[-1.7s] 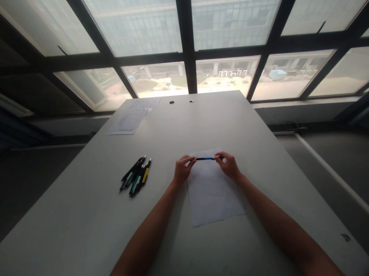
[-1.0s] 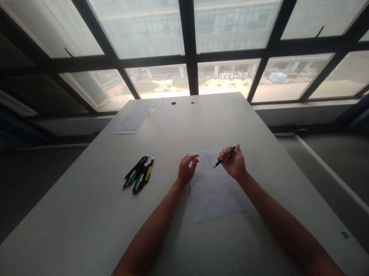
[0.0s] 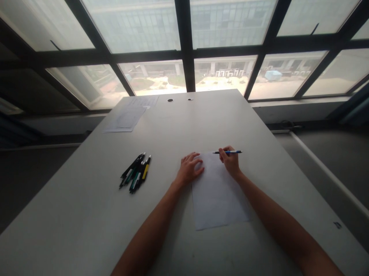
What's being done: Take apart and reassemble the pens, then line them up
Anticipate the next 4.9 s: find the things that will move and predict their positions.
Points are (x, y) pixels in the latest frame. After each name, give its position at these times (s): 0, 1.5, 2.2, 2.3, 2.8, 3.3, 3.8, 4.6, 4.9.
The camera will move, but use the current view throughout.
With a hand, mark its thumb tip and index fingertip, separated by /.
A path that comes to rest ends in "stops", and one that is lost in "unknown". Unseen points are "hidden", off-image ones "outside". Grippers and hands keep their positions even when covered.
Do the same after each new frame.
blue pen: hidden (217, 161) (221, 152) (228, 146) (249, 148) (249, 148) stops
white sheet of paper: (219, 189) (216, 189) (216, 189) (216, 189) (208, 183) stops
left hand: (202, 168)/(202, 163) (213, 176)/(218, 169) (201, 161)/(203, 157) (202, 165)/(203, 159) (195, 163)/(197, 157) (198, 169)/(200, 164) (138, 162)/(136, 161) (135, 161)/(135, 164) (141, 153)/(140, 155)

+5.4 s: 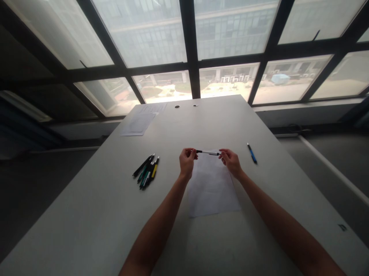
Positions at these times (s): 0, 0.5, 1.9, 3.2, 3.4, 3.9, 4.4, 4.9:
white pen with black grip: (208, 153) (210, 152) (215, 153) stops
left hand: (195, 149)/(193, 150) (201, 152)/(198, 153) (204, 156)/(204, 154) (205, 155)/(203, 153) (204, 155)/(203, 153) (204, 154)/(203, 153) (204, 155)/(202, 160) (202, 153)/(203, 153)
right hand: (222, 152)/(219, 152) (224, 150)/(221, 151) (227, 148)/(225, 150) stops

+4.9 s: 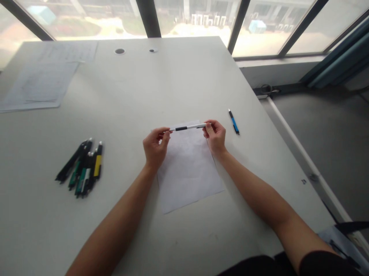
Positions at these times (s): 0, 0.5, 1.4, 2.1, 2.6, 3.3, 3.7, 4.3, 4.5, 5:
thin pen refill: (172, 130) (172, 129) (146, 127) (186, 137) (185, 137) (185, 135) (185, 137) (190, 129) stops
left hand: (169, 132)/(170, 131) (167, 132)/(168, 131) (153, 132)/(157, 136) (179, 139)/(181, 139) (179, 139)/(180, 137) (175, 137)/(178, 135) (179, 139)/(181, 135) (166, 132)/(169, 126) (170, 135)/(176, 130) (170, 136)/(174, 136)
right hand: (206, 123)/(205, 124) (209, 121)/(207, 123) (208, 122)/(206, 123) (209, 127)/(203, 125) (191, 136)/(190, 138) (195, 133)/(192, 134) (192, 136)/(189, 138) (198, 130)/(195, 133) stops

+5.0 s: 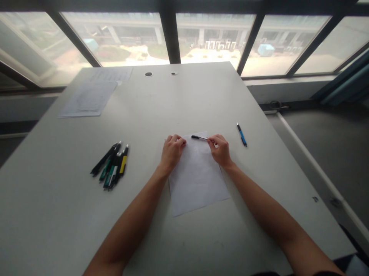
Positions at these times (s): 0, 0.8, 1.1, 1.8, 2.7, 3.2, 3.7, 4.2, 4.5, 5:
white pen with black grip: (201, 138) (201, 138) (201, 138) (201, 138) (201, 138) (202, 138) (206, 133) (205, 134) (205, 133) (201, 137)
thin pen refill: (202, 139) (198, 141) (197, 141) (197, 141) (196, 144) (186, 134) (181, 131) (181, 131) (182, 131) (185, 136)
left hand: (185, 143)/(187, 143) (186, 138)/(184, 138) (187, 139)/(186, 139) (190, 141)/(189, 137) (187, 141)/(186, 140) (176, 135)/(174, 134) (169, 132)/(168, 133) (170, 133)/(169, 133) (172, 134)/(169, 133) (177, 135)/(175, 135)
right hand: (209, 140)/(207, 142) (206, 143)/(204, 145) (206, 143)/(204, 144) (206, 143)/(204, 146) (203, 147)/(201, 147) (210, 140)/(209, 138) (214, 135)/(212, 137) (213, 136)/(211, 137) (214, 135)/(212, 137) (211, 138)/(208, 138)

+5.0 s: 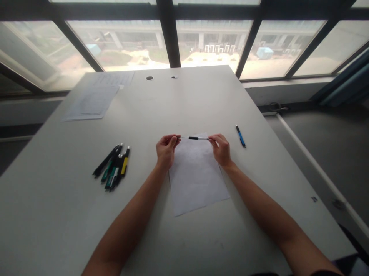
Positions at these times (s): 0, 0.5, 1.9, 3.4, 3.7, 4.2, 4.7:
white pen with black grip: (200, 139) (196, 141) (195, 145) (190, 142) stops
left hand: (177, 137)/(175, 136) (182, 141)/(180, 139) (183, 142)/(184, 140) (175, 136)/(175, 136) (176, 136)/(176, 136) (178, 138)/(180, 134) (178, 138)/(177, 132)
right hand: (210, 139)/(207, 139) (207, 142)/(204, 142) (203, 147)/(199, 147) (207, 144)/(203, 143) (204, 144)/(203, 140) (205, 144)/(203, 146) (205, 144)/(203, 148)

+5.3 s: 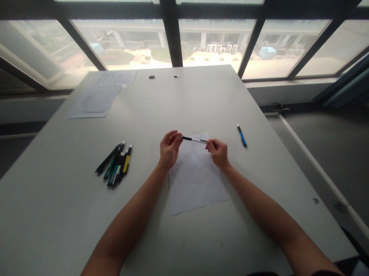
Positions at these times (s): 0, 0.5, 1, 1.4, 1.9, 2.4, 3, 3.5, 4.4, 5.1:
white pen with black grip: (195, 140) (195, 140) (195, 141) (196, 139) (195, 141) (196, 140) (202, 140) (204, 141) (222, 140) (212, 146)
white sheet of paper: (197, 174) (197, 174) (197, 174) (197, 174) (197, 174) (197, 174) (197, 174) (197, 174) (197, 175) (206, 181)
left hand: (180, 138)/(176, 132) (179, 137)/(179, 138) (179, 137)/(180, 144) (185, 140)/(182, 134) (181, 138)/(181, 145) (182, 139)/(181, 140) (189, 143)/(186, 141) (191, 146)/(190, 144) (189, 147)/(191, 144) (194, 152)/(198, 149)
right hand: (208, 142)/(206, 146) (207, 141)/(206, 145) (207, 142)/(206, 145) (209, 140)/(207, 144) (208, 141)/(206, 145) (208, 141)/(206, 144) (218, 135)/(212, 138) (220, 133)/(213, 139) (212, 137)/(214, 140) (203, 148)/(206, 151)

